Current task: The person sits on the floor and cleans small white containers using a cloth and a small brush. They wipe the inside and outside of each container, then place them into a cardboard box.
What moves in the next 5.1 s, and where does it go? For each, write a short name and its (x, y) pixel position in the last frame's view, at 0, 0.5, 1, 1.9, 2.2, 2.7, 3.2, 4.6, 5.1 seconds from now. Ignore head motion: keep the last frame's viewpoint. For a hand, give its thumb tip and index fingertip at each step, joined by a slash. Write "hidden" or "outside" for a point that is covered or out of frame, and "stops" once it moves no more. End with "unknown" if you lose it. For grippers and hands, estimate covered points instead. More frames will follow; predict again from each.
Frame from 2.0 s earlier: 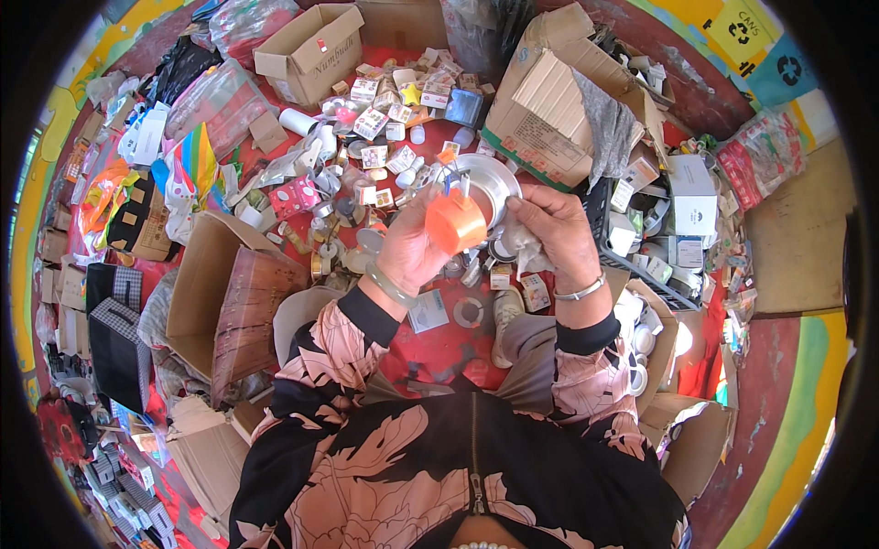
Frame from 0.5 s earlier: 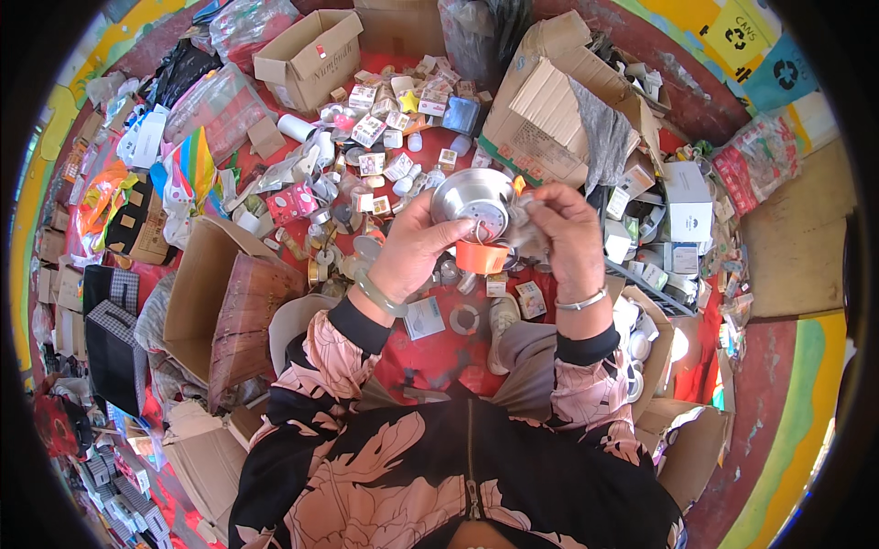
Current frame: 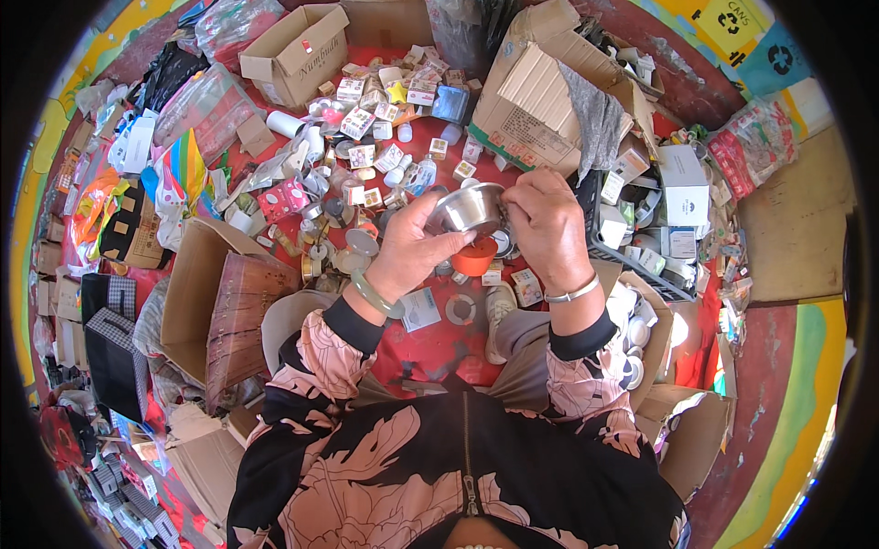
silver downlight with orange driver: (468, 211) (460, 236) (463, 238) (479, 223) (475, 230) (451, 201) (462, 214) (459, 189) (417, 190)
small whitish cloth: (508, 220) hidden hidden (519, 223) (509, 226) (550, 193) (508, 216) (476, 194) (474, 193)
left hand: (466, 236)/(466, 203) (478, 250)/(482, 222) (475, 254)/(477, 228) (455, 210)/(467, 213) (445, 206)/(459, 211) (410, 183)/(426, 173) (426, 191)/(440, 186) (395, 177)/(460, 171) (355, 164)/(413, 149)
right hand: (514, 201)/(510, 194) (474, 234)/(466, 226) (477, 225)/(469, 214) (508, 203)/(504, 188) (500, 205)/(496, 191) (568, 168)/(560, 149) (498, 209)/(496, 182) (474, 236)/(459, 214) (478, 208)/(477, 189)

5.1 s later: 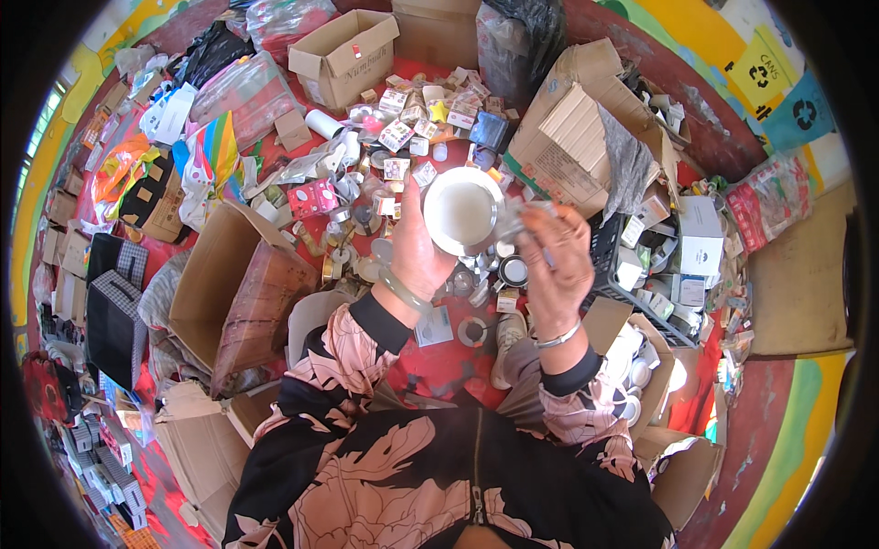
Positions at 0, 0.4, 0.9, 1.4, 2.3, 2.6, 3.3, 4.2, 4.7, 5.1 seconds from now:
silver downlight with orange driver: (463, 211) (488, 241) (481, 233) (486, 242) (492, 227) (494, 246) (470, 223) (482, 239) (490, 258) (482, 246)
small whitish cloth: (519, 222) (492, 219) (518, 212) (496, 233) (462, 247) (523, 214) (467, 266) (507, 246) (504, 225) (485, 253)
left hand: (408, 177)/(463, 172) (475, 212)/(497, 196) (448, 199)/(481, 191) (456, 210)/(483, 202) (472, 222)/(481, 192) (474, 213)/(496, 196) (448, 206)/(468, 194) (463, 211)/(490, 201) (469, 222)/(495, 215) (460, 214)/(485, 209)
right hand: (520, 237)/(523, 219) (487, 235)/(491, 215) (518, 221)/(524, 205) (504, 234)/(501, 220) (479, 252)/(475, 234) (530, 225)/(529, 205) (483, 264)/(473, 254) (511, 247)/(505, 237) (516, 230)/(512, 217) (499, 249)/(493, 235)

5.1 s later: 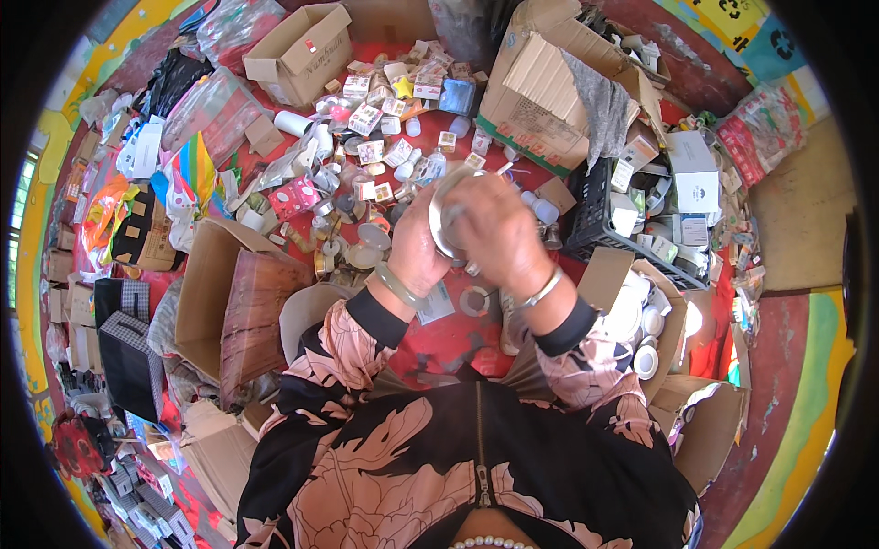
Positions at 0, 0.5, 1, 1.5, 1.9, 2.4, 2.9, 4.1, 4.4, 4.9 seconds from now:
silver downlight with orange driver: (453, 213) (396, 180) (407, 187) (440, 198) (417, 188) (484, 266) (700, 344) (640, 315) (638, 309) (688, 310)
small whitish cloth: (452, 220) (533, 167) (538, 163) (485, 170) (485, 222) (621, 331) (688, 398) (628, 340) (629, 335) (670, 335)
left hand: (425, 184)/(450, 174) (360, 166)/(389, 141) (372, 168)/(405, 144) (403, 180)/(432, 162) (378, 174)/(408, 154) (459, 247)/(504, 233) (427, 233)/(445, 224) (413, 251)/(420, 253) (418, 254)/(424, 257) (419, 257)/(424, 262)
right hand: (467, 213)/(456, 199) (554, 164)/(548, 155) (564, 166)/(561, 155) (496, 192)/(490, 172) (510, 234)/(502, 230) (515, 297)/(514, 303) (703, 376)/(695, 376) (644, 328)/(638, 328) (641, 322)/(636, 324) (684, 324)/(677, 322)

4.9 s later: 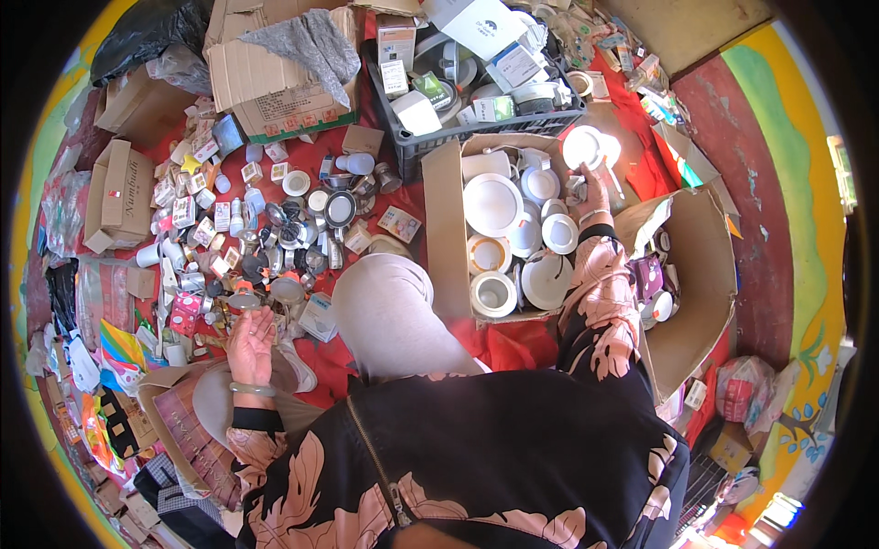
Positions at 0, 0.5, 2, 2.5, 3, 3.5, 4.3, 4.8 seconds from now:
silver downlight with orange driver: (584, 147) (553, 191) (541, 180) (544, 180) stops
small whitish cloth: (577, 187) (549, 220) (537, 179) (551, 226) (566, 284) (577, 350) hidden hidden
left hand: (243, 314)/(252, 312) (244, 316)/(253, 313) (252, 314)/(262, 312) (253, 312)/(263, 309) (242, 313)/(254, 315) (241, 294)/(252, 298) (264, 330)/(274, 339) (268, 327)/(280, 338)
right hand: (583, 166)/(575, 169) (553, 203)/(545, 207) (539, 194)/(563, 167) (548, 188)/(554, 163) (547, 172)/(553, 157) (585, 346)/(581, 338) (560, 362)/(556, 365) (556, 354)/(552, 356)

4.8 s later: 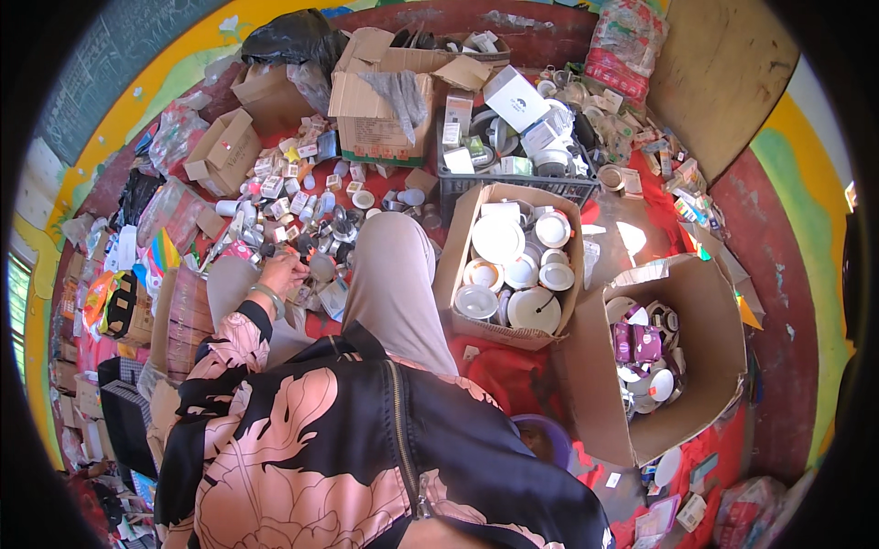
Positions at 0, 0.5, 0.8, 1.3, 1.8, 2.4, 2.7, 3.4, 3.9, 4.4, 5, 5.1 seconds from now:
small whitish cloth: hidden hidden hidden hidden hidden hidden hidden hidden hidden (319, 274) (325, 249) (326, 236)
left hand: (297, 254)/(300, 267) (292, 245)/(296, 257) (297, 239)/(301, 251) (305, 235)/(309, 246) (312, 235)/(317, 246) (324, 244)/(328, 254) (333, 247)/(339, 259) (349, 270)/(353, 283) (360, 320)/(358, 321) (325, 265)/(331, 255) (324, 254)/(325, 252) (320, 244)/(317, 243)
right hand: (539, 414)/(534, 417) (541, 400)/(535, 401) (518, 369)/(510, 368) (445, 327)/(436, 327) (439, 324)/(431, 324) (501, 345)/(493, 344) (517, 351)/(508, 349) (526, 361)/(518, 359) (547, 278)/(543, 277) (327, 270)/(317, 268) (332, 247)/(327, 244) (332, 232)/(327, 226)

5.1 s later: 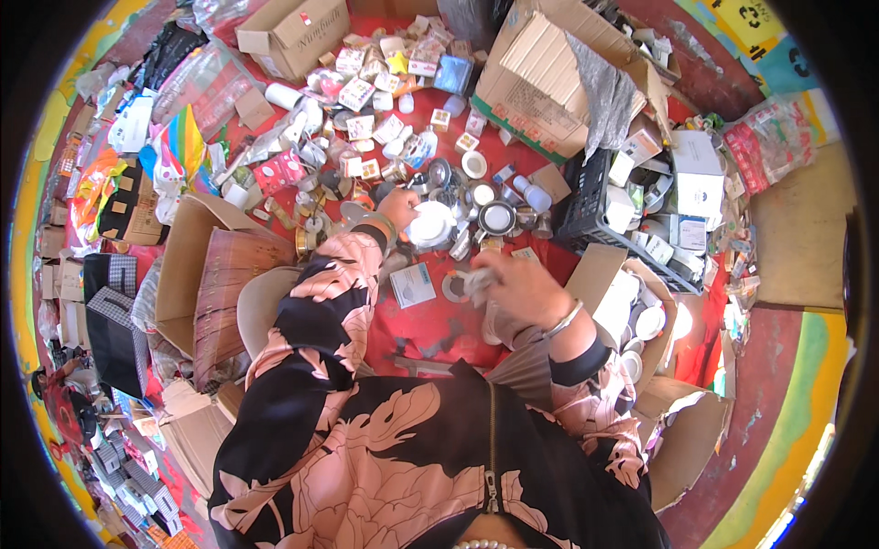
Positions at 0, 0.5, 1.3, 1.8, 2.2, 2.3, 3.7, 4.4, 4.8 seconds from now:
small whitish cloth: (477, 284) (559, 203) (547, 201) (452, 180) (467, 160) (471, 169) (412, 201) (416, 144) (428, 137)
white round downlight: (429, 224) (411, 170) (440, 177) (435, 196) (441, 209) (434, 204) (410, 191) (387, 189) (406, 198)
left hand: (417, 214)/(413, 210) (380, 160)/(407, 146) (396, 148)/(438, 144) (389, 155)/(454, 158) (440, 195)/(443, 171) (410, 172)/(436, 162) (375, 160)/(416, 157) (358, 158)/(392, 149) (396, 173)/(412, 156)
right hand: (489, 286)/(481, 266) (569, 205)/(569, 184) (571, 191)/(572, 176) (423, 256)/(435, 190) (428, 230)/(441, 171) (428, 236)/(443, 178) (401, 276)/(393, 213) (371, 237)/(375, 163) (398, 223)/(408, 153)

